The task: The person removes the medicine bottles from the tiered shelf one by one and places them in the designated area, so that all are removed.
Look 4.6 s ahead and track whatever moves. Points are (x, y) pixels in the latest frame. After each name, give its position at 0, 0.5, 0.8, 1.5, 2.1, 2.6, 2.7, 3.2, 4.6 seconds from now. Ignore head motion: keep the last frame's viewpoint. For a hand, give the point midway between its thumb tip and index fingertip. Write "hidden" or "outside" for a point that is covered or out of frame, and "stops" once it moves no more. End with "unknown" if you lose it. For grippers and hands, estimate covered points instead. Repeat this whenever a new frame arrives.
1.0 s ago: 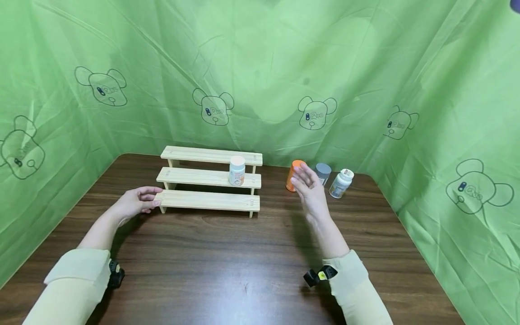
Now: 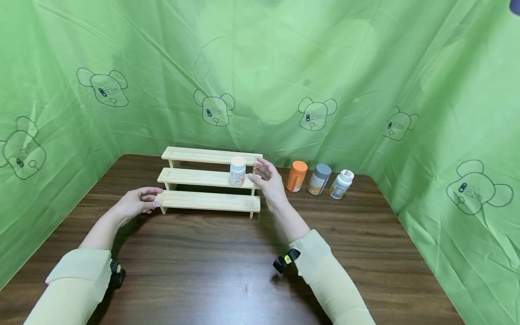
small white medicine bottle with pale pink cap: (237, 172) (237, 172) (237, 171) (239, 173) (251, 176) (263, 184) (266, 186) (279, 193) (296, 194)
right hand: (251, 166) (239, 165) (237, 165) (238, 167) (251, 170) (263, 178) (266, 180) (279, 189) (298, 190)

